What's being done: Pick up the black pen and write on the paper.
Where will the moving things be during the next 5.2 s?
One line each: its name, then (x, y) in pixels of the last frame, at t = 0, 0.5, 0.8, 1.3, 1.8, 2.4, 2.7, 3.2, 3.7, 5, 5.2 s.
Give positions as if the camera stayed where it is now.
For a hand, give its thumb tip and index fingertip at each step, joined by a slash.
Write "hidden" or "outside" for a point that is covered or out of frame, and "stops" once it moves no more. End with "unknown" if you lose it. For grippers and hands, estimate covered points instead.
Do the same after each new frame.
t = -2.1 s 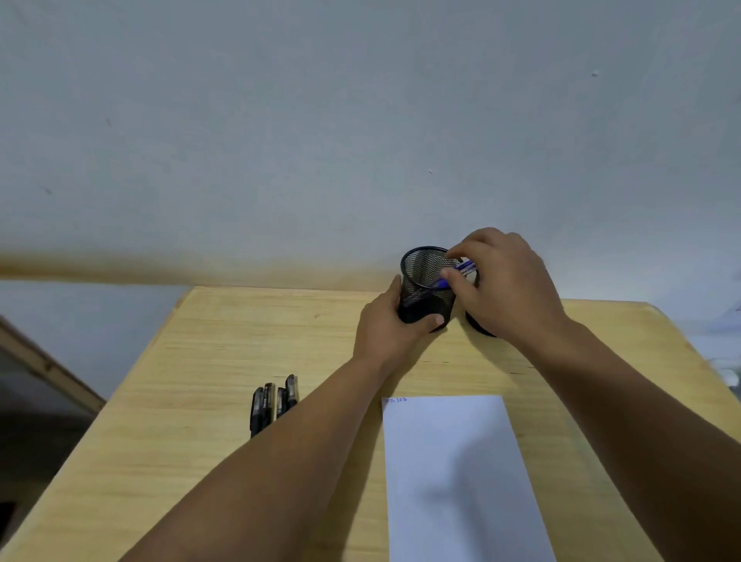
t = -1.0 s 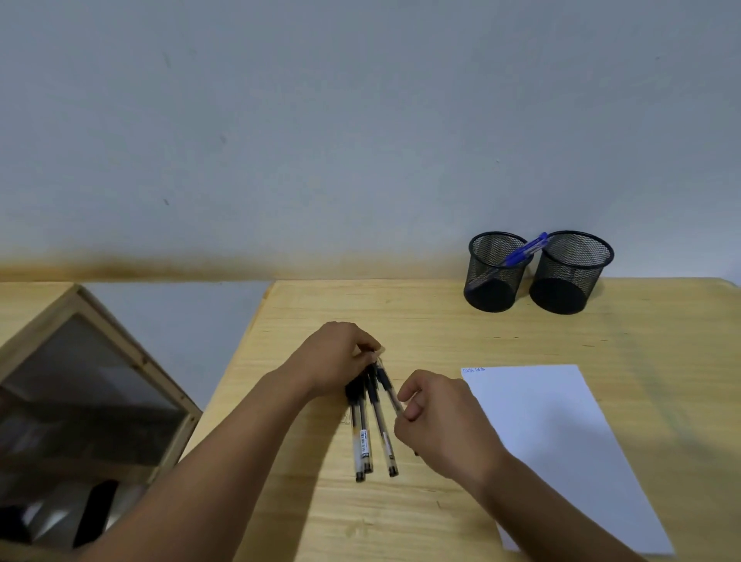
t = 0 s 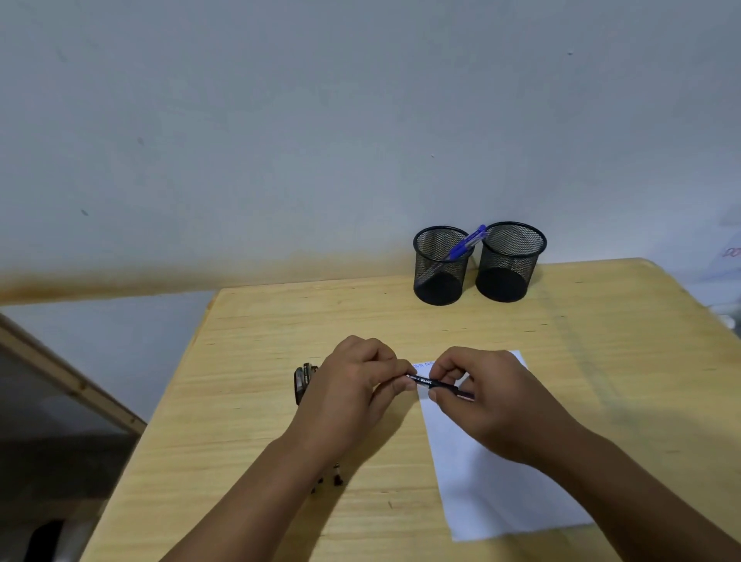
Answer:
black gel pen: (459, 392) (475, 392) (480, 391) (483, 390) (496, 394) (501, 338) (498, 342) (499, 342) (499, 344) (541, 333) (567, 339)
clear pen cap with black clip: (417, 378) (401, 355) (376, 350) (387, 365) stops
left hand: (412, 374)/(416, 368) (392, 354)/(395, 348) (374, 349)/(374, 345) (381, 358)/(374, 345) (451, 431)/(432, 399) (453, 436)/(432, 399) (450, 434)/(431, 399) (449, 431)/(427, 394) (450, 432)/(428, 394) (443, 410)/(430, 404) (406, 378)/(403, 358)
right hand: (432, 389)/(439, 393) (444, 387)/(454, 398) (447, 389)/(456, 396) (483, 387)/(469, 354) (486, 365)/(467, 358) (466, 346)/(459, 345) (456, 355)/(459, 349) (453, 353)/(461, 353) (453, 356)/(462, 356) (493, 342)/(494, 341) (517, 350)/(516, 346)

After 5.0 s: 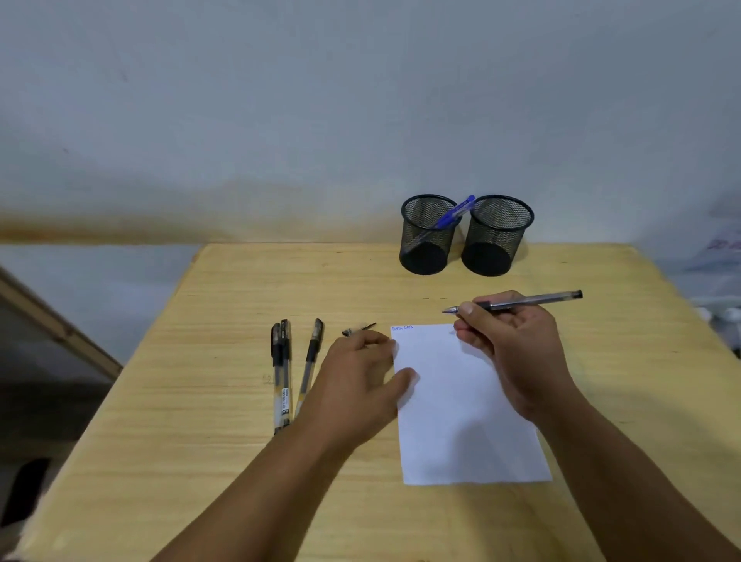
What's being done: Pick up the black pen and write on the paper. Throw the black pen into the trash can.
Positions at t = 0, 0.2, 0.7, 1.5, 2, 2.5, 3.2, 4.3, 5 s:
black gel pen: (513, 302) (538, 310) (569, 318) (599, 364) (700, 410) outside outside hidden hidden
clear pen cap with black clip: (358, 329) (363, 328) (387, 327) (503, 365) (591, 392) outside outside hidden hidden
left hand: (411, 370)/(400, 364) (379, 337)/(378, 320) (384, 326)/(388, 322) (509, 365)/(511, 359) (597, 390)/(599, 394) outside outside (612, 362)/(619, 341) (319, 317)/(332, 310)
right hand: (465, 308)/(466, 306) (486, 315)/(486, 312) (511, 322)/(515, 318) (539, 365)/(544, 361) (628, 396)/(620, 392) outside outside (709, 395)/(711, 387) (314, 368)/(319, 367)

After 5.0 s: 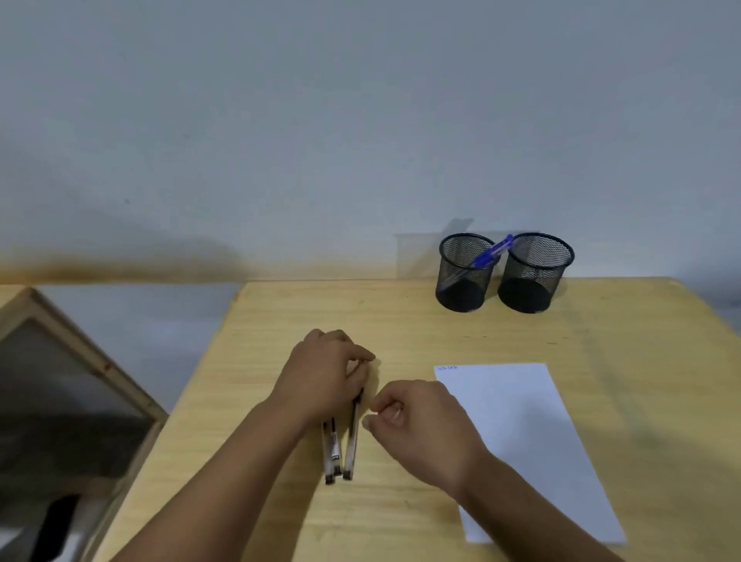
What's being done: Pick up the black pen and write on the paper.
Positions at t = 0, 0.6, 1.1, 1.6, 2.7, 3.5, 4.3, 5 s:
black gel pen: (353, 426) (361, 415) (401, 386) (479, 378) (512, 398) (533, 408) (537, 349) (531, 351)
clear pen cap with black clip: (374, 369) (375, 366) (393, 331) (435, 356) (448, 361) (405, 359) (416, 357) (416, 357)
left hand: (365, 359)/(376, 352) (370, 368)/(371, 324) (403, 336)/(398, 319) (440, 362)/(424, 355) (445, 364)/(449, 353) (407, 357)/(409, 336) (483, 461)/(465, 411) (484, 456)/(460, 400)
right hand: (367, 415)/(370, 413) (358, 416)/(372, 421) (405, 404)/(405, 396) (466, 375)/(467, 376) (476, 383)/(478, 391) (524, 381)/(506, 365) (489, 361)/(488, 354) (483, 363)/(489, 365)

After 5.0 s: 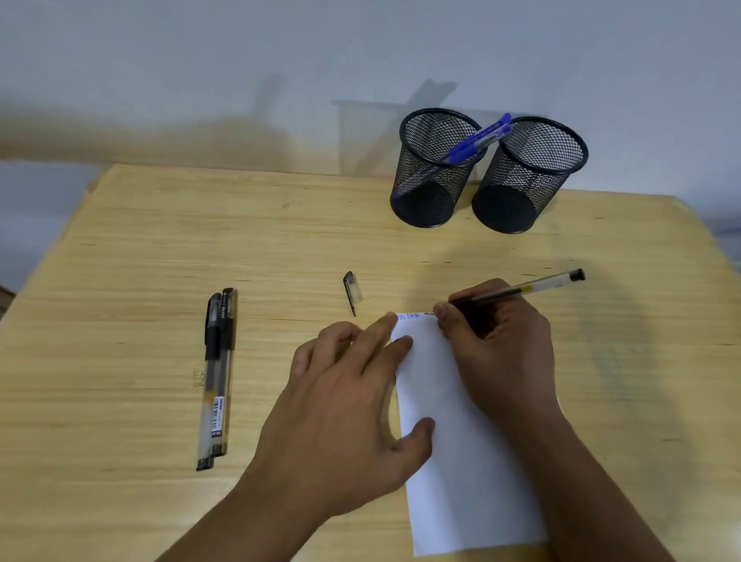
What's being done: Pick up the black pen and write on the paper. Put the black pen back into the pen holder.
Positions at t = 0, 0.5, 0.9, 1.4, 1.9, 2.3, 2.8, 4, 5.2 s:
black gel pen: (507, 292) (502, 294) (504, 294) (506, 294) (508, 292) (509, 290) (511, 292) (550, 286) (584, 317)
clear pen cap with black clip: (352, 291) (352, 291) (352, 291) (352, 291) (352, 291) (352, 291) (352, 291) (352, 291) (393, 299)
left hand: (428, 427)/(405, 349) (427, 429)/(404, 350) (427, 427)/(404, 351) (429, 427)/(404, 349) (429, 427)/(405, 351) (430, 427)/(405, 349) (430, 426)/(405, 349) (433, 426)/(413, 340) (378, 298)/(394, 279)
right hand: (441, 304)/(448, 307) (436, 304)/(442, 307) (437, 305)/(443, 307) (439, 306)/(445, 308) (438, 305)/(447, 306) (440, 301)/(451, 302) (442, 303)/(452, 305) (483, 290)/(492, 287) (522, 320)/(529, 310)

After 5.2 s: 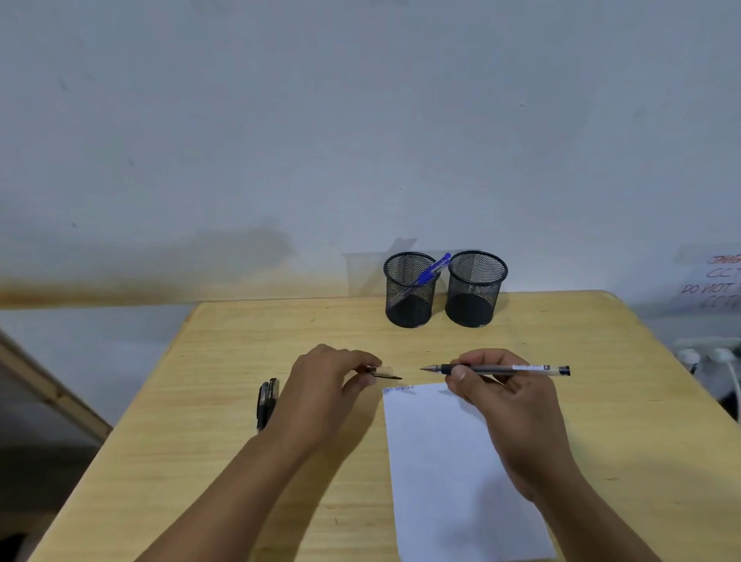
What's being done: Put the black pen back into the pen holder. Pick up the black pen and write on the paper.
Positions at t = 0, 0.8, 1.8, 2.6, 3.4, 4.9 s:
black gel pen: (497, 370) (475, 392) (454, 270) (421, 283) stops
black gel pen: (273, 396) (273, 396) (273, 396) (273, 396) (248, 442) (426, 407)
clear pen cap with black clip: (383, 373) (413, 396) (482, 264) hidden (440, 265) (440, 265)
clear pen cap with black clip: (274, 388) (274, 388) (274, 388) (274, 388) (274, 386) (398, 396)
left hand: (372, 372)/(382, 359) (401, 402)/(409, 388) (420, 311)/(397, 289) (415, 317)/(379, 288) (282, 384)/(279, 374) (396, 401)/(395, 394)
right hand: (454, 373)/(455, 366) (435, 395)/(437, 389) (458, 262)/(455, 262) (432, 269)/(435, 258) (261, 435)/(272, 426) (419, 409)/(413, 407)

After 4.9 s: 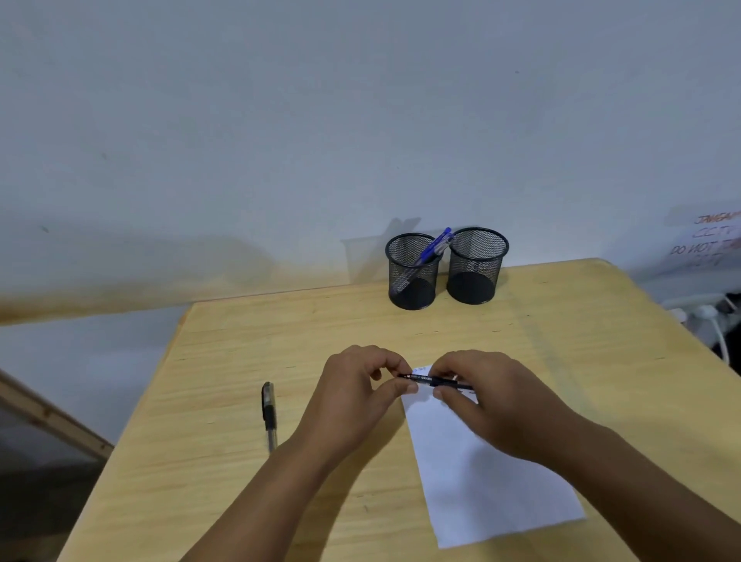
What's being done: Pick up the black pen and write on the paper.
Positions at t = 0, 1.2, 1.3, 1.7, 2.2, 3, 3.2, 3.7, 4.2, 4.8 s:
black gel pen: (456, 384) (480, 398) (481, 402) (474, 385) (489, 346) (476, 340) stops
clear pen cap with black clip: (413, 378) (364, 365) (358, 366) (349, 368) stops
left hand: (414, 382)/(413, 376) (364, 365)/(359, 371) (358, 365)/(354, 369) (365, 371)/(359, 356) (429, 426)/(408, 379) (429, 431)/(406, 387) stops
right hand: (438, 388)/(431, 387) (463, 376)/(449, 359) (467, 375)/(452, 359) (472, 369)/(452, 355) (450, 356)/(445, 350) (438, 356)/(446, 359) (437, 357)/(445, 358) (438, 361)/(445, 360) (440, 359)/(447, 359) (442, 358)/(450, 355)

